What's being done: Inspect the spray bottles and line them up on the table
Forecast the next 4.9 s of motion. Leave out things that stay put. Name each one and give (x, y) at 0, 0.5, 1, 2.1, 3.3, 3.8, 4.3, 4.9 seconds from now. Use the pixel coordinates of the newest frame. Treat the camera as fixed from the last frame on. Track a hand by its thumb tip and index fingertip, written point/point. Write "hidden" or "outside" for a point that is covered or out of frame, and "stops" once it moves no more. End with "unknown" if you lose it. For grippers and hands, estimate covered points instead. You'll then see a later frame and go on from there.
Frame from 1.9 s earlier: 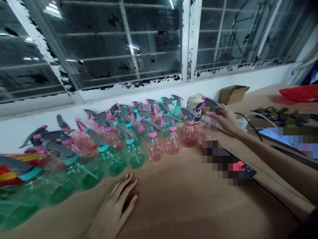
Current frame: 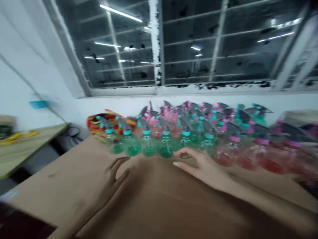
green spray bottle with grey and teal head: (113, 141) (107, 147) (102, 153) (222, 182) (233, 169) stops
right hand: (177, 164)/(176, 157) (120, 176)/(120, 172) (124, 175)/(125, 170) (211, 160)/(206, 149) (221, 154)/(217, 155) unknown

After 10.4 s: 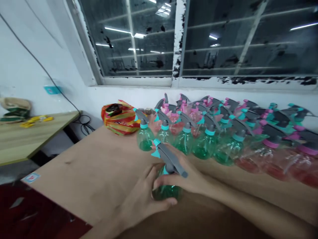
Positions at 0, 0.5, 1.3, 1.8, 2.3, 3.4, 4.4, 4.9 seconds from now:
green spray bottle with grey and teal head: (167, 182) (119, 148) (126, 137) (127, 131) stops
green spray bottle with grey and teal head: (145, 137) (145, 137) (143, 141) (176, 183) (250, 207) (267, 188) (268, 187) (268, 189)
left hand: (174, 201)/(170, 167) (120, 153)/(117, 142) (126, 140)/(122, 131) (163, 203)/(160, 168) outside/(243, 188) (230, 196)/(226, 174) stops
right hand: (155, 181)/(154, 150) (142, 141)/(147, 131) (135, 136)/(141, 124) (173, 188)/(174, 160) (260, 196)/(247, 170) (262, 162)/(256, 164) (263, 164)/(254, 153) (263, 161)/(260, 167)

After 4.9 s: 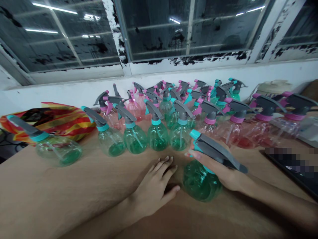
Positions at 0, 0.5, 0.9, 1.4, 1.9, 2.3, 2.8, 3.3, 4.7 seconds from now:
green spray bottle with grey and teal head: (202, 178) (201, 178) (201, 177) (202, 179) (202, 178) (201, 176) (200, 178) (198, 185) (181, 204)
right hand: (191, 152)/(192, 158) (191, 155)/(184, 146) (192, 154)/(185, 147) (192, 154)/(190, 156) (189, 156)/(183, 144) (189, 153)/(184, 150) (188, 153)/(181, 147) (186, 158)/(180, 149) (167, 176)/(169, 179)

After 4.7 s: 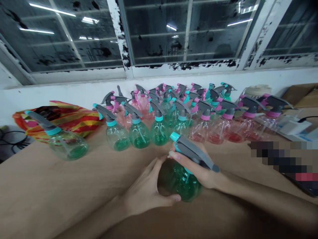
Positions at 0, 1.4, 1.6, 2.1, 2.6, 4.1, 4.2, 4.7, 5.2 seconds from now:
green spray bottle with grey and teal head: (184, 178) (90, 149) (91, 147) (91, 141) stops
green spray bottle with grey and teal head: (117, 135) (117, 135) (117, 140) (119, 145) (143, 184) (195, 161) stops
left hand: (178, 198)/(171, 152) (90, 150)/(82, 140) (90, 147)/(82, 138) (89, 160)/(76, 145) (143, 209)/(135, 170) (184, 185)/(181, 157) (181, 183)/(181, 158) (181, 179)/(181, 156) (181, 179)/(180, 156)
right hand: (172, 155)/(174, 159) (107, 141)/(120, 127) (104, 139)/(118, 127) (102, 145)/(118, 131) (127, 198)/(137, 167) (186, 141)/(184, 141) (186, 142)/(181, 138) (186, 143)/(178, 133) (186, 142)/(183, 140)

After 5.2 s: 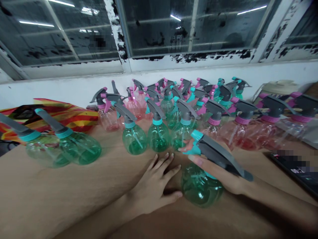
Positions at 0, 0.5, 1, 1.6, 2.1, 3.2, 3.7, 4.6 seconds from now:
green spray bottle with grey and teal head: (202, 183) (201, 182) (201, 182) (202, 184) (201, 183) (202, 183) (202, 184) (202, 190)
right hand: (191, 159)/(186, 155) (191, 161)/(184, 145) (190, 162)/(181, 142) (193, 157)/(192, 160) (190, 162)/(182, 142) (190, 160)/(186, 153) (191, 162)/(186, 153) (191, 165)/(188, 158)

